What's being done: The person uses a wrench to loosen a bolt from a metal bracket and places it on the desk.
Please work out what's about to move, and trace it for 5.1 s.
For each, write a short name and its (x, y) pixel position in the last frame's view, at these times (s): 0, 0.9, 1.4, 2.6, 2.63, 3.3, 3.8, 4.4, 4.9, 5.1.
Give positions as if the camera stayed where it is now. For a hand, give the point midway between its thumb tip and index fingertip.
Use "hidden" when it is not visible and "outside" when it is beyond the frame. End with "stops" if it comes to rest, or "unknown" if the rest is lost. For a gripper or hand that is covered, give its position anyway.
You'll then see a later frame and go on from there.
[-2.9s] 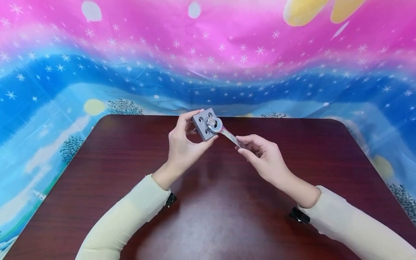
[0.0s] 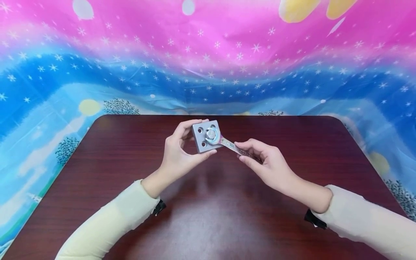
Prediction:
silver combination wrench: (239, 150) (247, 157) (247, 164) (240, 137) (239, 137) (234, 141) (242, 143) (240, 151) (243, 156) (243, 156)
square gray metal bracket with holes: (207, 136) (214, 168) (217, 181) (204, 126) (204, 126) (205, 126) (209, 139) (212, 165) (213, 179) (212, 178)
long silver hex bolt: (210, 134) (216, 168) (220, 180) (207, 123) (206, 124) (208, 123) (212, 139) (215, 164) (216, 179) (215, 177)
left hand: (210, 137) (218, 170) (221, 183) (208, 126) (208, 125) (209, 125) (213, 141) (215, 167) (216, 181) (215, 178)
right hand: (239, 153) (246, 161) (245, 167) (240, 138) (239, 138) (233, 142) (239, 144) (240, 155) (239, 164) (238, 162)

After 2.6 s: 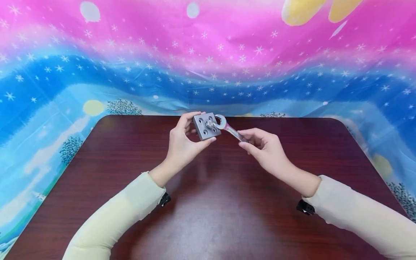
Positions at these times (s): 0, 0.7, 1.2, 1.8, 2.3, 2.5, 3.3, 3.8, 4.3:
silver combination wrench: (242, 138) (237, 142) (244, 143) (243, 152) (245, 157) (245, 156) (251, 151) (260, 145) (260, 148)
square gray metal bracket with holes: (207, 126) (208, 126) (212, 140) (215, 165) (215, 179) (214, 178) (205, 175) (202, 165) (207, 163)
long silver hex bolt: (209, 124) (211, 124) (214, 139) (218, 164) (219, 179) (218, 177) (209, 175) (206, 165) (211, 163)
left hand: (211, 126) (212, 126) (215, 142) (218, 167) (219, 181) (217, 178) (208, 177) (206, 167) (211, 164)
right hand: (242, 139) (236, 143) (241, 145) (242, 155) (241, 164) (241, 162) (248, 155) (253, 150) (252, 153)

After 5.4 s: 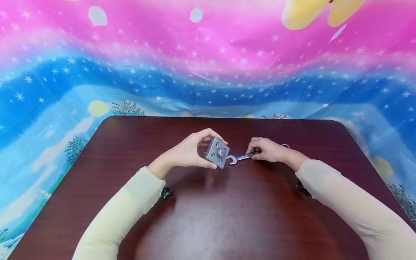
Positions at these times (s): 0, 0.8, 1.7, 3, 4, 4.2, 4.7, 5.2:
square gray metal bracket with holes: (217, 152) (221, 146) (222, 143) (220, 141) (223, 137) (224, 137) (225, 135) (226, 134)
long silver hex bolt: (220, 152) (224, 146) (226, 143) (225, 141) (226, 139) stops
left hand: (222, 154) (225, 148) (227, 143) (227, 142) (230, 138) stops
right hand: (252, 157) (241, 144) (229, 143) (227, 141) (230, 139) (232, 138) (233, 134) (233, 132)

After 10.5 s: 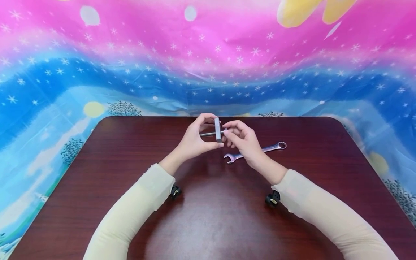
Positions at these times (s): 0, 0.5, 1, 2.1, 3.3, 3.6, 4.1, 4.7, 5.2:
square gray metal bracket with holes: (218, 130) (221, 132) (219, 132) (221, 133) (223, 135) (224, 136) (222, 136) (224, 140) (227, 139)
long silver hex bolt: (220, 132) (223, 135) (221, 134) (222, 135) (224, 138) (225, 139) (223, 138) (225, 142) (227, 141)
left hand: (223, 131) (226, 133) (224, 133) (226, 134) (228, 136) (229, 137) (227, 137) (229, 142) (231, 141)
right hand: (227, 130) (229, 129) (228, 132) (230, 132) (233, 133) (233, 135) (232, 137) (234, 138) (235, 138)

